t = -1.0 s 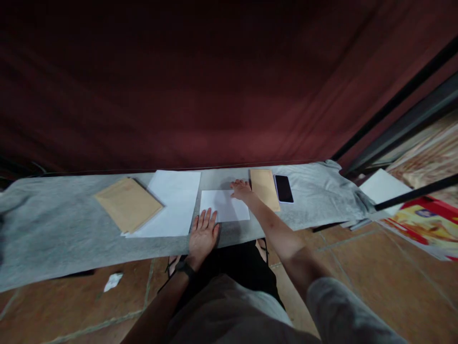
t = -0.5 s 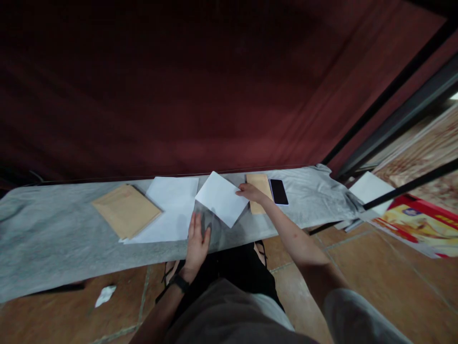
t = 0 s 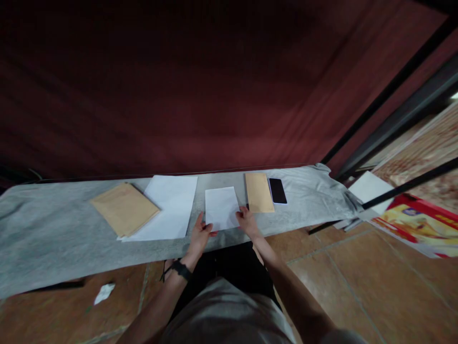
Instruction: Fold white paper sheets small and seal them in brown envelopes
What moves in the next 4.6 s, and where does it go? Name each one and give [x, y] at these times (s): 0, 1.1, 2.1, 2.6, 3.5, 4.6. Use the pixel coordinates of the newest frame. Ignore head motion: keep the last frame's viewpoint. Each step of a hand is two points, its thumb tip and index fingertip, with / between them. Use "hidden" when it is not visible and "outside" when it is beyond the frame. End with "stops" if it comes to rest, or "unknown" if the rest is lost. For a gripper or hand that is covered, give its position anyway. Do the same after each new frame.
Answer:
left hand: [214, 223]/[204, 213] [228, 205]/[230, 196] [219, 247]/[223, 232] [218, 248]/[225, 234] [219, 249]/[225, 233] [229, 223]/[227, 211]
right hand: [237, 214]/[236, 211] [229, 227]/[229, 213] [223, 227]/[218, 217] [213, 208]/[209, 200] [228, 213]/[233, 202] [231, 239]/[228, 224]

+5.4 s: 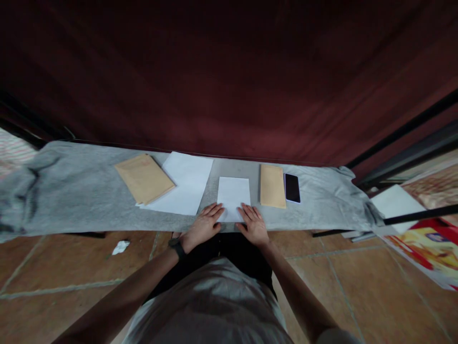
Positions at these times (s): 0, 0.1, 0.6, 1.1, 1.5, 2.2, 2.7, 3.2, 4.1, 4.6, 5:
white paper sheet: [234, 199] [233, 199] [234, 197] [235, 195] [233, 198] [231, 200] [231, 199] [231, 199] [230, 199] [242, 181] [226, 201]
left hand: [217, 224]/[224, 211] [217, 223]/[225, 211] [219, 214]/[224, 212] [223, 206]/[222, 206] [222, 198]/[222, 198] [217, 200]/[214, 192] [234, 212]/[229, 198] [241, 202]/[241, 191] [224, 183]/[222, 184] [224, 176]/[227, 177] [213, 218]/[220, 218]
right hand: [238, 224]/[238, 209] [238, 224]/[238, 209] [242, 220]/[238, 211] [256, 196]/[253, 195] [249, 188]/[251, 178] [239, 209]/[243, 197] [240, 210]/[243, 197] [241, 210]/[243, 197] [240, 209]/[243, 197] [259, 184]/[257, 174] [245, 219]/[240, 217]

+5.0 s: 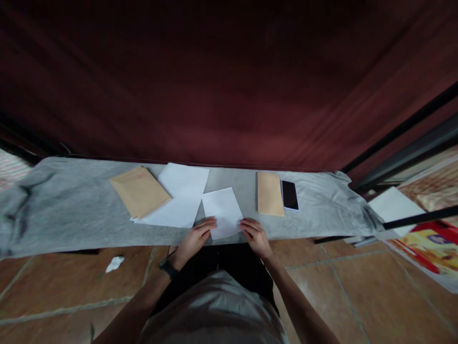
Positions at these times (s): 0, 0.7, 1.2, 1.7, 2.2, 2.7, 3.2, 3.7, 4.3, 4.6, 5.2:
white paper sheet: [223, 212] [229, 212] [229, 212] [230, 209] [231, 214] [231, 208] [231, 204] stops
left hand: [210, 231]/[218, 230] [214, 228]/[220, 227] [207, 230]/[219, 226] [209, 231]/[222, 222] [210, 233]/[221, 227] [216, 221]/[217, 221] [216, 207]/[216, 211] [217, 200]/[216, 200] stops
right hand: [243, 230]/[238, 227] [247, 234]/[240, 229] [246, 234]/[238, 229] [250, 226]/[240, 222] [250, 234]/[239, 227] [245, 222]/[241, 219] [246, 208]/[244, 208] [244, 205]/[247, 200] [242, 204]/[245, 200] [241, 205]/[244, 198] [232, 207]/[237, 196]

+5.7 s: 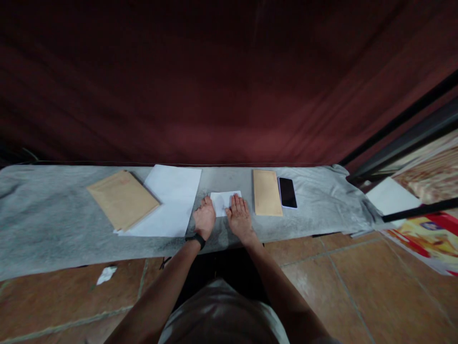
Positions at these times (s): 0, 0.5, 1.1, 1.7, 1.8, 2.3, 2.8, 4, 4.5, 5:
left hand: [210, 204]/[208, 203] [208, 205]/[207, 196] [224, 215]/[222, 201] [220, 211]/[213, 198] [220, 211]/[214, 198] [219, 210]/[212, 198] [237, 209]/[237, 197] [228, 225]/[227, 210] [229, 225]/[228, 210] [224, 219]/[222, 205]
right hand: [228, 210]/[233, 198] [225, 211]/[231, 197] [226, 206]/[225, 197] [230, 199]/[231, 188] [231, 199]/[233, 188] [232, 215]/[235, 202] [235, 218]/[233, 205] [227, 210]/[227, 199] [230, 203]/[232, 192] [230, 220]/[235, 205]

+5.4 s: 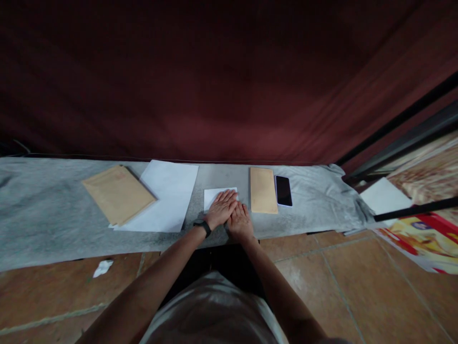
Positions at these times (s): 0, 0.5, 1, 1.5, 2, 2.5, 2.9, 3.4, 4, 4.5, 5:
white paper sheet: [220, 200] [222, 200] [221, 201] [221, 203] [229, 202] [222, 213] stops
left hand: [233, 204]/[238, 195] [214, 200]/[212, 188] [212, 194]/[211, 188] [216, 196]/[211, 197] [217, 213]/[210, 201] [206, 216]/[202, 197] [206, 214]/[203, 197] [223, 220]/[223, 210] [217, 219]/[215, 204] [218, 219]/[216, 204] [237, 222]/[241, 211]
right hand: [228, 217]/[230, 204] [227, 216]/[231, 202] [227, 216]/[231, 202] [227, 217]/[229, 203] [229, 213]/[226, 212] [241, 219]/[241, 209] [241, 218]/[241, 210] [227, 227]/[226, 213] [224, 218]/[222, 208] [232, 217]/[235, 204] [235, 236]/[233, 222]

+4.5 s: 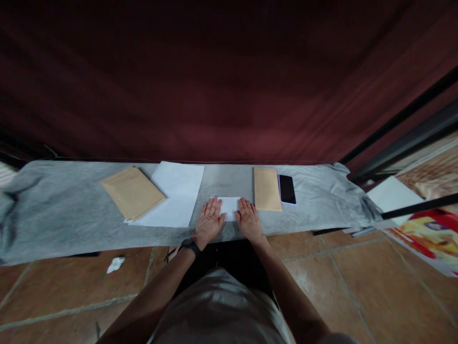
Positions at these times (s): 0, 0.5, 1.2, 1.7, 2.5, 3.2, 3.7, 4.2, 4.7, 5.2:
white paper sheet: [228, 208] [227, 209] [227, 208] [227, 209] [226, 209] [226, 209] [227, 209] [227, 208] [229, 208] [233, 198]
left hand: [224, 215]/[221, 201] [242, 218]/[246, 207] [237, 212]/[236, 199] [224, 218]/[220, 204] [230, 239]/[230, 226] [230, 238]/[230, 221] [229, 227]/[226, 211] [231, 211]/[230, 198] [224, 212]/[222, 198] [230, 201]/[230, 196]
right hand: [236, 213]/[239, 201] [240, 231]/[237, 218] [239, 230]/[239, 216] [240, 230]/[238, 217] [218, 213]/[214, 206] [225, 221]/[224, 208] [237, 228]/[239, 212] [237, 226]/[239, 212] [243, 210]/[241, 209] [227, 216]/[225, 209]

